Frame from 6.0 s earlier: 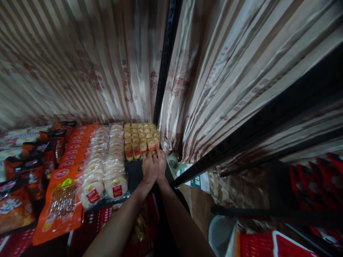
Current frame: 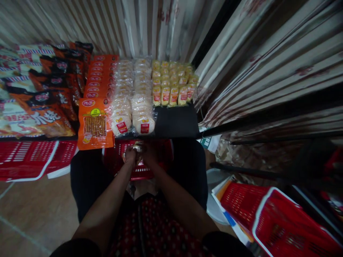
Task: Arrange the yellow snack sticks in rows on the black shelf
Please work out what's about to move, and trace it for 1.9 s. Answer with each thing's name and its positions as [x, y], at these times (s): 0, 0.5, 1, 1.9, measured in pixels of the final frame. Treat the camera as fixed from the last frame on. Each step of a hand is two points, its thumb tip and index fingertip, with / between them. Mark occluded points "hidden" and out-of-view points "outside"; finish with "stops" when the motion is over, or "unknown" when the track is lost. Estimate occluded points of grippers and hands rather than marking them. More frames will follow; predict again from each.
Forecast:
yellow wrapped snack stick: [138, 148] [140, 150] [146, 150] [158, 150]
left hand: [138, 148]/[136, 146] [137, 149]/[137, 145] [142, 151]/[139, 149] [158, 151]/[154, 145]
right hand: [139, 150]/[139, 145] [144, 153]/[141, 148] [149, 157]/[150, 153] [165, 159]/[161, 155]

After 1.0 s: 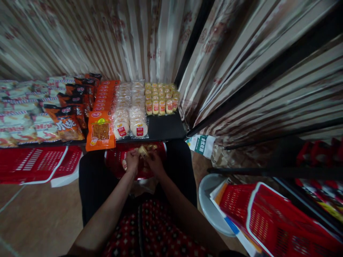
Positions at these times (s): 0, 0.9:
yellow wrapped snack stick: [143, 151] [151, 148]
left hand: [139, 152]/[136, 151] [151, 148]/[149, 145]
right hand: [145, 157]/[146, 154] [157, 154]/[154, 152]

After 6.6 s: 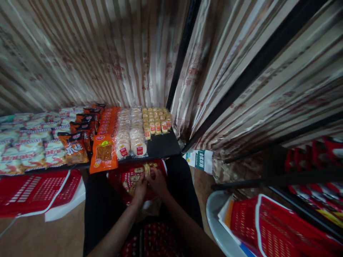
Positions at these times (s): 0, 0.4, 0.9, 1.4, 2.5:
yellow wrapped snack stick: [147, 171] [153, 167] [156, 161] [158, 151] [156, 138]
right hand: [148, 175]/[149, 170] [155, 170]/[153, 165] [160, 164]/[158, 158] [162, 154]/[162, 148] [159, 142]/[159, 134]

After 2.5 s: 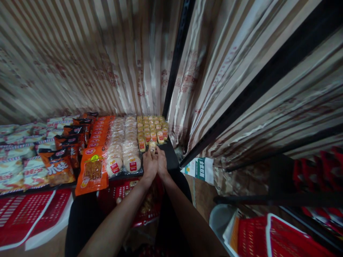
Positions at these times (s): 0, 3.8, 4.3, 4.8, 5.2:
yellow wrapped snack stick: hidden hidden [129, 195] [136, 191] [144, 190]

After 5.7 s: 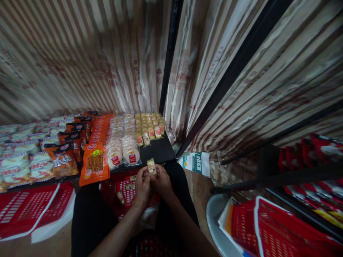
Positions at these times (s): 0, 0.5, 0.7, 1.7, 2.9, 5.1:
yellow wrapped snack stick: [152, 167] [156, 159] [157, 156] [157, 140] [153, 137] [153, 137]
left hand: [149, 174]/[149, 168] [153, 167]/[154, 161] [155, 167]/[158, 161] [157, 149]/[157, 143] [153, 149]/[155, 142] [136, 192]/[138, 194]
right hand: [151, 174]/[151, 167] [158, 163]/[159, 158] [159, 159]/[159, 156] [159, 142]/[158, 140] [156, 141]/[156, 138] unknown

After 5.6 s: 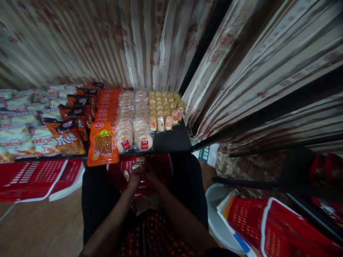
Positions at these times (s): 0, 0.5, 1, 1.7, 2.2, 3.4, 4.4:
yellow wrapped snack stick: hidden [145, 168] [151, 168] [167, 159] [175, 145] [181, 122] [177, 120]
left hand: [142, 174]/[143, 172] [144, 172]/[144, 168] [150, 174]/[149, 168] [165, 164]/[164, 160] unknown

